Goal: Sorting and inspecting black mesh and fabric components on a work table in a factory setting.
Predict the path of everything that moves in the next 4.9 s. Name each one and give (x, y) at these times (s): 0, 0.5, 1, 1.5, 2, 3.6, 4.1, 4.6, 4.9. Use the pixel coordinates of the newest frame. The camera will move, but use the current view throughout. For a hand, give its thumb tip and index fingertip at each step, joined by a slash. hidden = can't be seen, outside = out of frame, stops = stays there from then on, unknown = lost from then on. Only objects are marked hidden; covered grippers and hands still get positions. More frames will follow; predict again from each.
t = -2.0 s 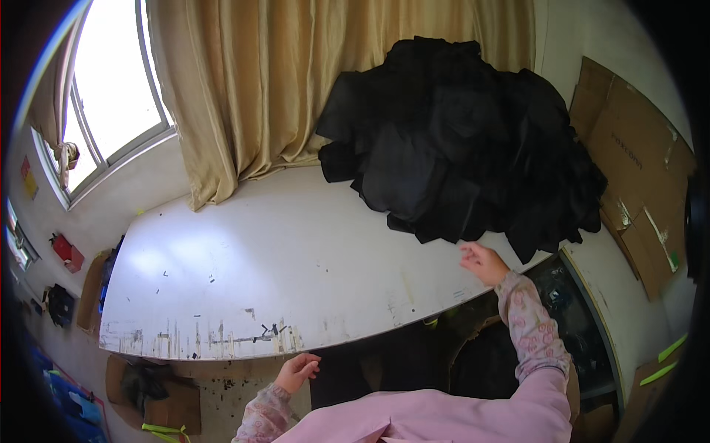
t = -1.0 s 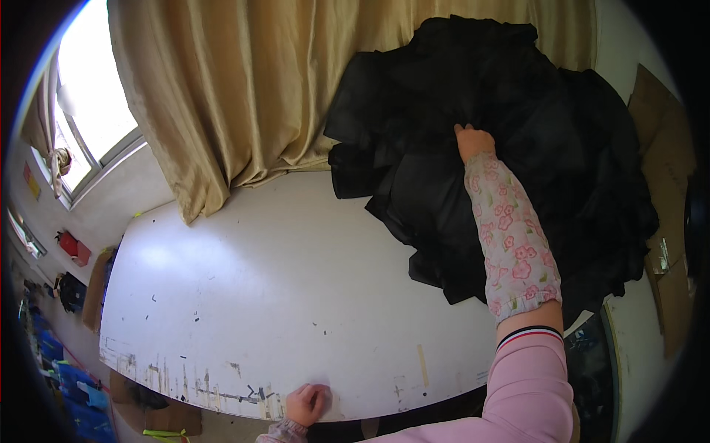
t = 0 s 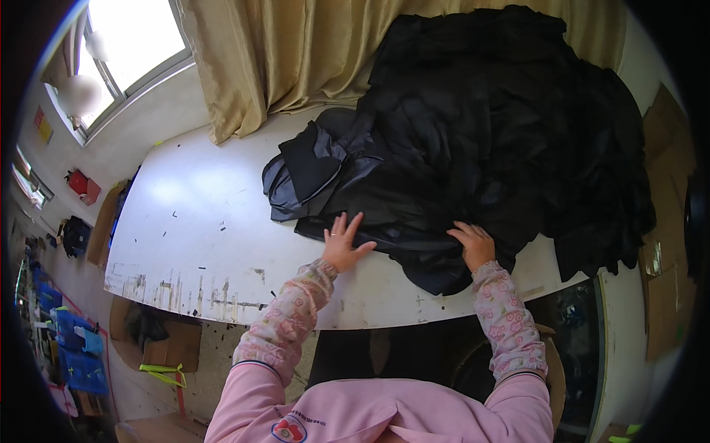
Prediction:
black mesh and fabric panel: (305, 172) (305, 172) (284, 224) (254, 280) (301, 273) (291, 321) (281, 338) (274, 353) (281, 306)
left hand: (374, 248)/(360, 216) (354, 250)/(353, 235) (266, 228)/(272, 220) (228, 242)/(219, 251) (335, 287)/(313, 237) (225, 272)/(251, 260) (223, 245)/(240, 239) (244, 234)/(257, 251) (231, 272)/(249, 273)
right hand: (466, 240)/(453, 232) (487, 261)/(478, 228) (414, 264)/(417, 245) (327, 256)/(305, 237) (349, 229)/(338, 214) (422, 193)/(422, 181) (327, 272)/(329, 257) (306, 306)/(315, 290) (328, 202)/(333, 209)

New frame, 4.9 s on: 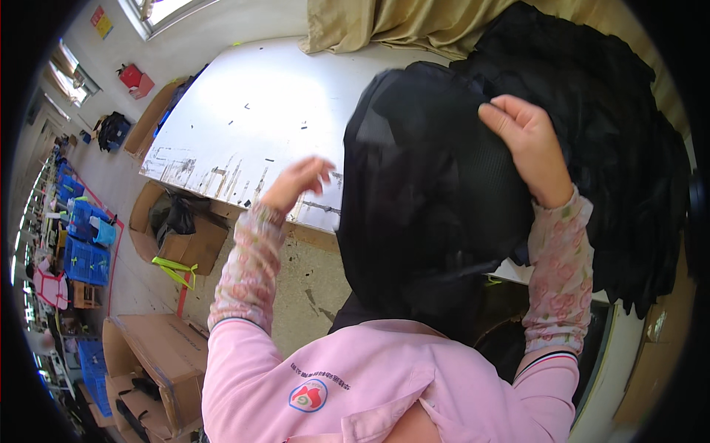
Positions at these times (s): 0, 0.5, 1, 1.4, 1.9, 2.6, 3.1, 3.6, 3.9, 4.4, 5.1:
black mesh and fabric panel: (427, 183) (395, 151) (408, 207) (383, 152) (342, 174) (342, 174) (352, 173) stops
black mesh and fabric panel: hidden hidden hidden hidden hidden (476, 180) (491, 190) (542, 180) (547, 175) (485, 208) (493, 238)
left hand: (321, 161)/(333, 170) (366, 207)/(393, 212) (304, 192)/(341, 187) (227, 138)/(243, 130) (358, 204)/(361, 177) (360, 221)/(353, 187) (455, 194)/(454, 174) (532, 169)/(530, 164) (506, 229)/(518, 163) (467, 165)/(478, 159) (457, 213)/(475, 199)
right hand: (483, 112)/(479, 121) (461, 83)/(441, 85) (484, 170)/(489, 172) (504, 161)/(502, 141) (397, 197)/(416, 178) (435, 206)/(437, 185) (501, 203)/(503, 203) (515, 208)/(535, 187) (574, 179)/(581, 169) (487, 211)/(501, 189) (588, 197)/(585, 192)

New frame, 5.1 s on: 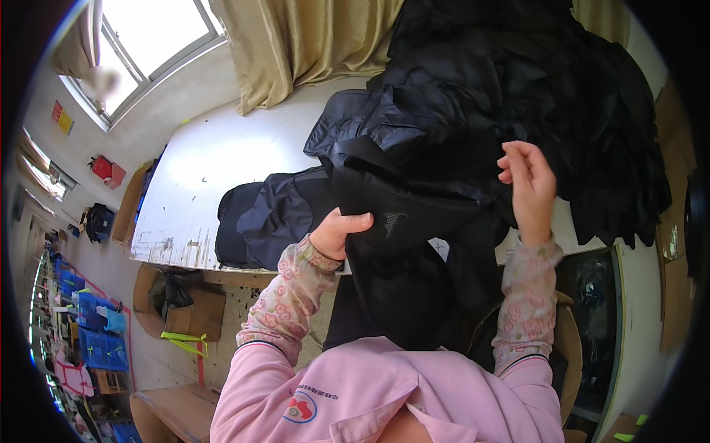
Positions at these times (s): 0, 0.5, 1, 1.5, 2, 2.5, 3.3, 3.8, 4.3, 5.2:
black mesh and fabric panel: (405, 233) (388, 252) (430, 219) (421, 166) (405, 207) (446, 185) (434, 173) (429, 176) (247, 163) (278, 224)
left hand: (367, 221)/(388, 202) (391, 187)/(388, 173) (334, 221)/(352, 224) (384, 222)/(404, 217) (379, 241)/(408, 230) (369, 179)/(357, 112) (372, 108)/(343, 91) (356, 85)/(343, 75) (322, 247)/(328, 238) (319, 253)/(308, 224)
right hand: (509, 152)/(506, 148) (400, 237)/(403, 222) (484, 156)/(483, 155) (504, 120)/(489, 118) (457, 176)/(463, 174) (491, 164)/(483, 149) (533, 182)/(535, 192) (428, 154)/(425, 127) (176, 73)/(205, 35) (422, 147)/(428, 135)

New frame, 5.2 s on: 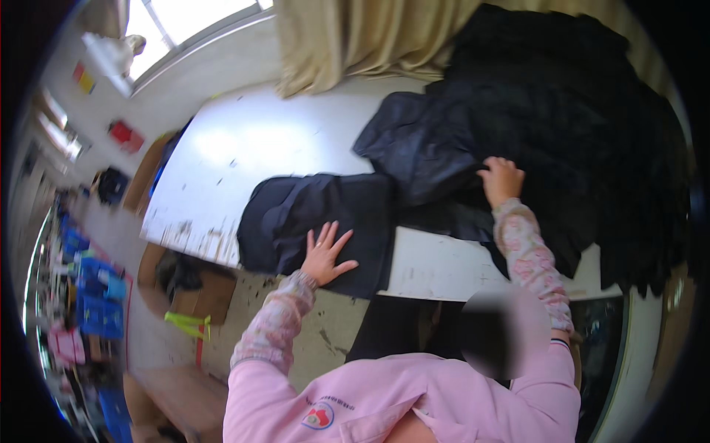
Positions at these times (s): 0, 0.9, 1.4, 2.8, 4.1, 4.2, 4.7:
black mesh and fabric panel: (466, 183) (482, 220) (473, 227) (448, 272) (471, 285) (468, 289) (525, 222)
left hand: (357, 265)/(349, 232) (459, 199)/(470, 199) (443, 224)/(452, 214) (409, 264)/(418, 232) (427, 185)/(444, 197) (413, 186)/(428, 198) (437, 308)/(451, 277)
right hand: (481, 172)/(488, 160) (543, 207)/(548, 187) (514, 277)/(504, 242) (483, 252)/(473, 246) (515, 265)/(520, 253) (508, 264)/(514, 250) (591, 155)/(576, 150)

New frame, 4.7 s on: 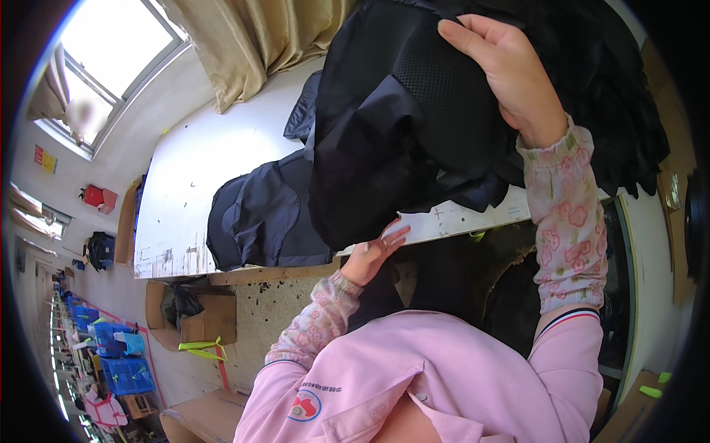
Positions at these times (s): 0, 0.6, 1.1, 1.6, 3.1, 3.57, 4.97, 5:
black mesh and fabric panel: (405, 127) (382, 227) (431, 180) (426, 154) (249, 149) (284, 211) (251, 216) (251, 216)
black mesh and fabric panel: hidden hidden hidden hidden hidden (432, 152) (459, 169) (464, 173)
left hand: (387, 252)/(397, 220) (290, 202)/(317, 182) (401, 118)/(402, 70) (357, 105)/(340, 82) (217, 205)/(246, 205) (227, 228)/(225, 224) (410, 191)/(407, 185) (414, 198)/(410, 191)
right hand: (443, 32)/(433, 38) (467, 144)/(471, 137) (434, 140)/(419, 104) (503, 133)/(494, 130) (185, 40)/(186, 25) (347, 200)/(353, 184) (513, 176)/(518, 174) (515, 177)/(521, 174)

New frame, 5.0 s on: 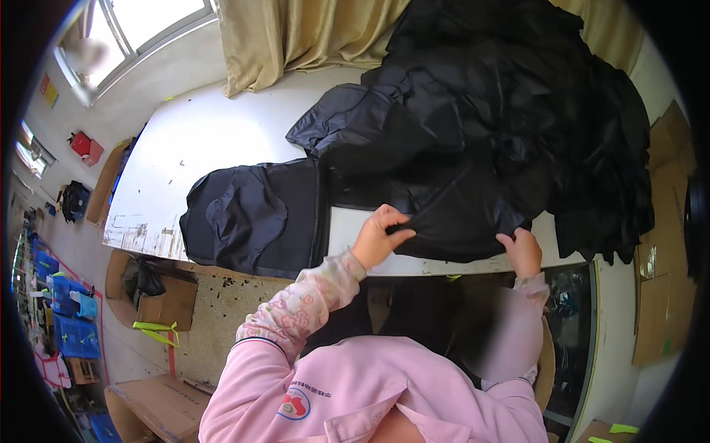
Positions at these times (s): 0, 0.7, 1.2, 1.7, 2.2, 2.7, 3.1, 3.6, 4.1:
black mesh and fabric panel: (460, 218) (414, 215) (399, 229) (418, 267) (421, 260) (429, 252) (422, 232) (430, 171) (387, 181)
left hand: (411, 235)/(409, 227) (425, 285)/(429, 219) (361, 192)/(381, 179) (391, 268)/(412, 253) (369, 255)/(393, 237) (384, 191)/(404, 188) (351, 150)/(372, 156) (336, 277)/(366, 248) (380, 247)/(391, 220)
right hand: (507, 233)/(513, 231) (451, 229)/(446, 216) (457, 225)/(456, 206) (466, 204)/(469, 192) (499, 220)/(504, 195) (464, 244)/(467, 228) (481, 203)/(491, 192) (554, 91)/(530, 81) (454, 122)/(447, 130)

